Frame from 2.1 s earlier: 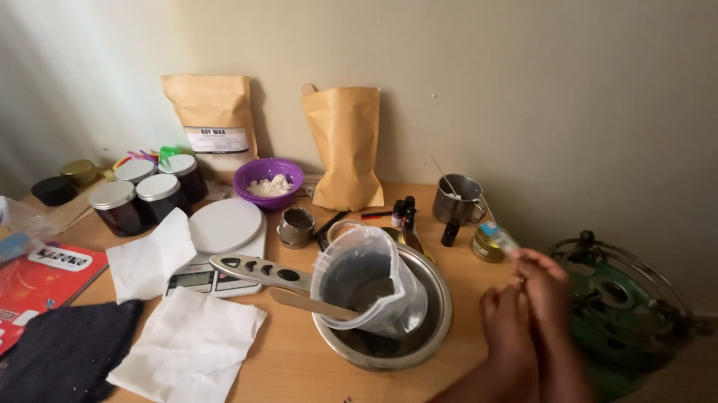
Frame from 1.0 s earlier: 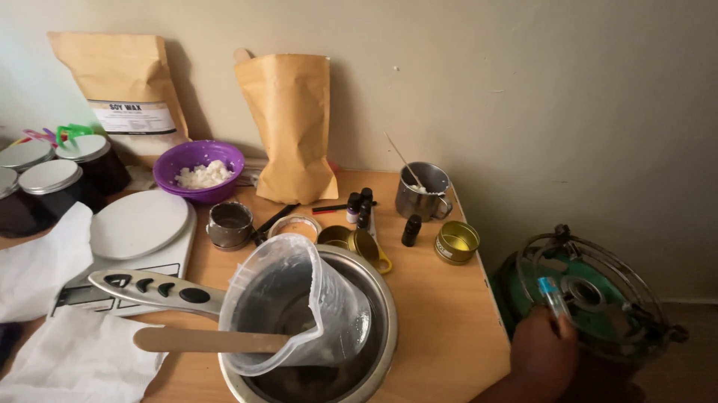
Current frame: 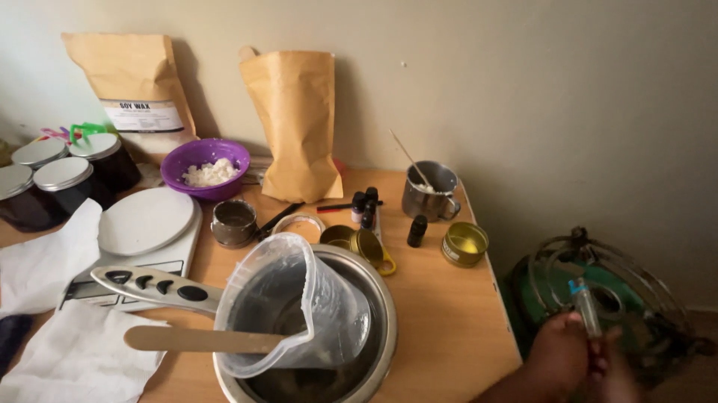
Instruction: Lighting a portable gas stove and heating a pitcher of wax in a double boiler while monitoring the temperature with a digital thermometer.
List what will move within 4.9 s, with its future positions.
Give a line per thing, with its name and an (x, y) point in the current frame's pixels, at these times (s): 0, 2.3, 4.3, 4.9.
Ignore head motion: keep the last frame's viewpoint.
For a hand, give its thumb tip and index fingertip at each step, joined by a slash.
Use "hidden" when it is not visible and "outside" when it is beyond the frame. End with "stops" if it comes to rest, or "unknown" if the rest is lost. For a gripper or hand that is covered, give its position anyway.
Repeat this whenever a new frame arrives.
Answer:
clear lighter with blue top: (585, 306) hidden (381, 323) (381, 323)
steel saucepan: (307, 328) (307, 328) (555, 280) (635, 295)
clear plastic pitcher: (289, 306) (289, 306) (561, 267) (640, 261)
flat wooden stirring stick: (205, 339) (205, 339) (585, 343) hidden
left hand: (574, 315)/(590, 333) (80, 362)/(71, 347) outside (589, 329)/(564, 323)
right hand: (684, 338)/(646, 348) (417, 339)/(414, 319) (473, 350)/(465, 334) (560, 289)/(556, 287)

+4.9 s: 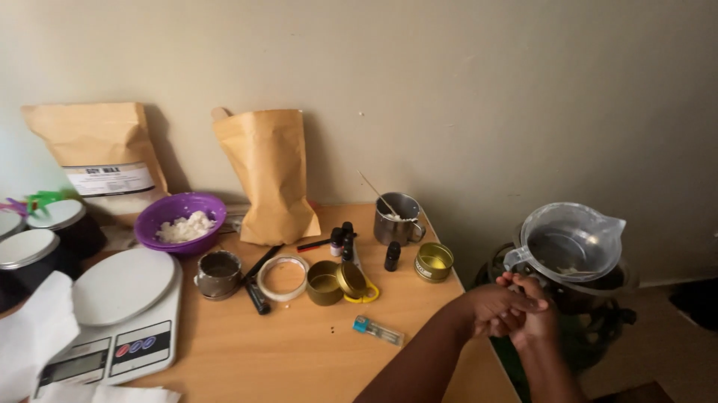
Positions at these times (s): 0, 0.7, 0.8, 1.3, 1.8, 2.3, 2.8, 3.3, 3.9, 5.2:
flat wooden stirring stick: hidden hidden hidden hidden hidden hidden (563, 243) (581, 241) (578, 245) (582, 240)
left hand: (543, 303)/(525, 303) (541, 296)/(538, 297) (536, 290)/(529, 297) (529, 284)/(533, 297) (518, 271)/(526, 294) (503, 260)/(509, 271) (499, 271)/(492, 256) (523, 271)/(519, 242) (526, 266)/(520, 254) (522, 264)/(523, 259)
right hand: (518, 278)/(515, 277) (522, 275)/(520, 274) (525, 275)/(519, 273) (532, 265)/(523, 271) (566, 282)/(561, 289) (570, 252)/(580, 241) (592, 233)/(578, 222) (627, 228)/(613, 215) (603, 236)/(584, 233) (619, 233)/(601, 230)

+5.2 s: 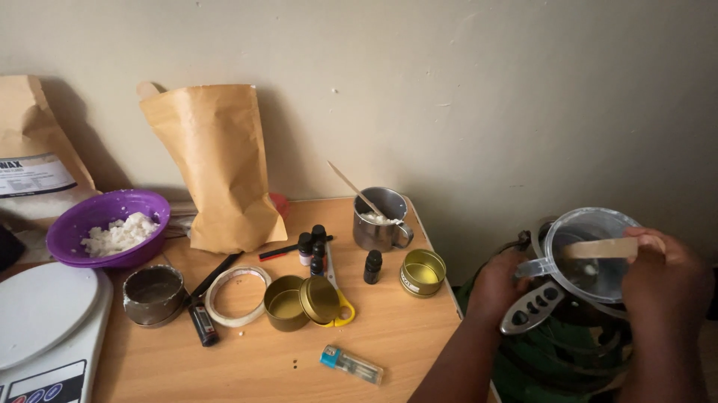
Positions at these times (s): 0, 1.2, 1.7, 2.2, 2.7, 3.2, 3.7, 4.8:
clear plastic pitcher: (595, 254) (625, 219) (550, 218) (412, 236) (156, 357) (70, 386) (106, 351) (106, 351)
flat wooden stirring stick: (602, 249) (668, 221) (608, 215) (440, 234) (213, 309) (145, 343) (149, 335) (149, 335)
white paper towel: hidden outside outside outside outside outside outside (237, 373)
left hand: (528, 276)/(529, 268) (561, 211)/(555, 217) (494, 230)/(488, 223) (335, 263)/(335, 249) outside/(64, 397) outside outside outside
right hand: (652, 242)/(627, 236) outside/(692, 204) (686, 219)/(637, 202) (508, 246)/(463, 220) (247, 319)/(236, 295) (136, 378)/(165, 324) (235, 390)/(235, 381) unknown

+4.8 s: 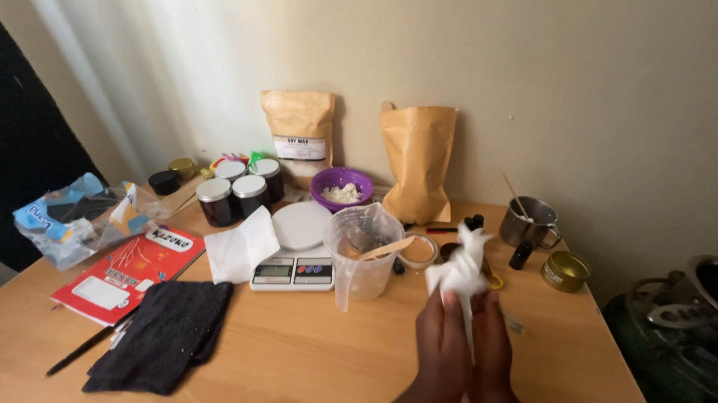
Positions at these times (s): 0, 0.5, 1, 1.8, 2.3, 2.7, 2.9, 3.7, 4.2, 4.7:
white paper towel: (460, 272) (500, 296) (466, 271) (455, 278) (426, 293) (446, 292) (472, 282) (502, 291) (449, 297) (495, 285)
left hand: (465, 299)/(473, 291) (470, 309)/(482, 273) (468, 293)/(467, 280) (459, 281)/(474, 275) (441, 269)/(456, 256) (440, 276)/(469, 270) (445, 277)/(489, 283) (456, 300)/(489, 308) (463, 306)/(452, 322) (479, 319)/(459, 331)

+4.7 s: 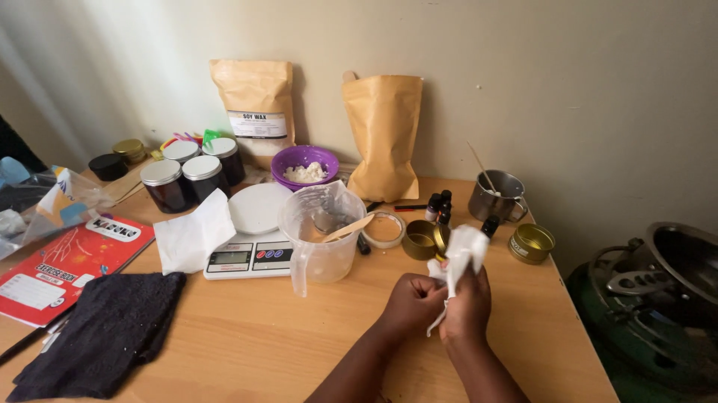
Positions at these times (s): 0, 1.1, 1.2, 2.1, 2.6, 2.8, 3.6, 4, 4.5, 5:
white paper towel: (460, 260) (425, 257) (417, 260) (303, 329) (164, 354) (164, 354) (164, 354) (164, 354) (164, 354) (161, 347)
left hand: (445, 294)/(424, 308) (384, 246)/(404, 239) (383, 248)/(403, 242) (299, 342)/(301, 329) (287, 323)/(270, 300) (392, 365)/(377, 320) (429, 332)/(421, 290) (416, 294)/(417, 280) (450, 361)/(448, 315) (240, 376)/(184, 347)
right hand: (463, 259)/(457, 251) (422, 268)/(442, 231) (416, 271)/(433, 233) (377, 300)/(395, 265) (380, 298)/(400, 265) (409, 291)/(414, 264) (428, 281)/(413, 274) (430, 280)/(414, 268) (429, 282)/(417, 272) (385, 298)/(399, 265)

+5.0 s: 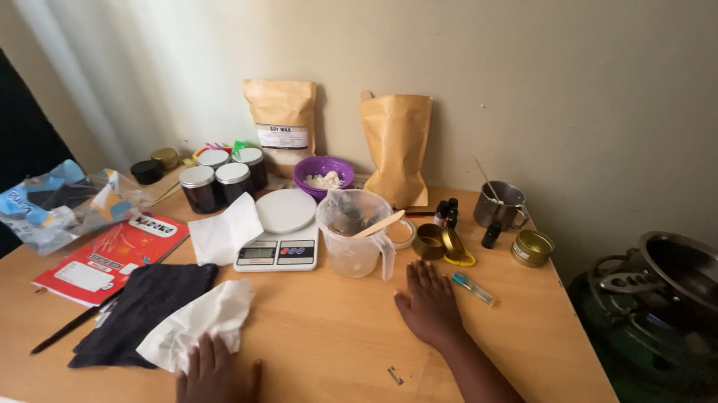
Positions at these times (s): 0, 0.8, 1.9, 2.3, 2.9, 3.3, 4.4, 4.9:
clear plastic pitcher: (353, 232) (353, 232) (360, 195) (369, 197) (456, 183) (479, 192) (514, 202) (517, 202)
flat wooden stirring stick: (378, 225) (378, 225) (390, 183) (401, 185) (493, 173) (511, 181) (551, 196) (558, 197)
white paper towel: (200, 326) (255, 317) (258, 317) (258, 317) (298, 325) (353, 340) (376, 345) (133, 274)
dark navy cloth: (139, 310) (139, 310) (139, 310) (163, 302) (208, 207) (358, 207) (419, 281) (419, 281)
left hand: (263, 363)/(214, 332) (271, 359)/(265, 336) (189, 354)/(160, 323) (121, 321)/(120, 329) (173, 110)/(161, 176) (399, 78)/(352, 125) (337, 338)/(336, 333) (174, 267)/(162, 244)
right hand: (397, 292)/(410, 264) (410, 289)/(414, 262) (402, 218)/(403, 207) (419, 217)/(415, 210) (512, 208)/(511, 203) (534, 215)/(530, 215) (572, 229)/(576, 225) (577, 233)/(576, 231)

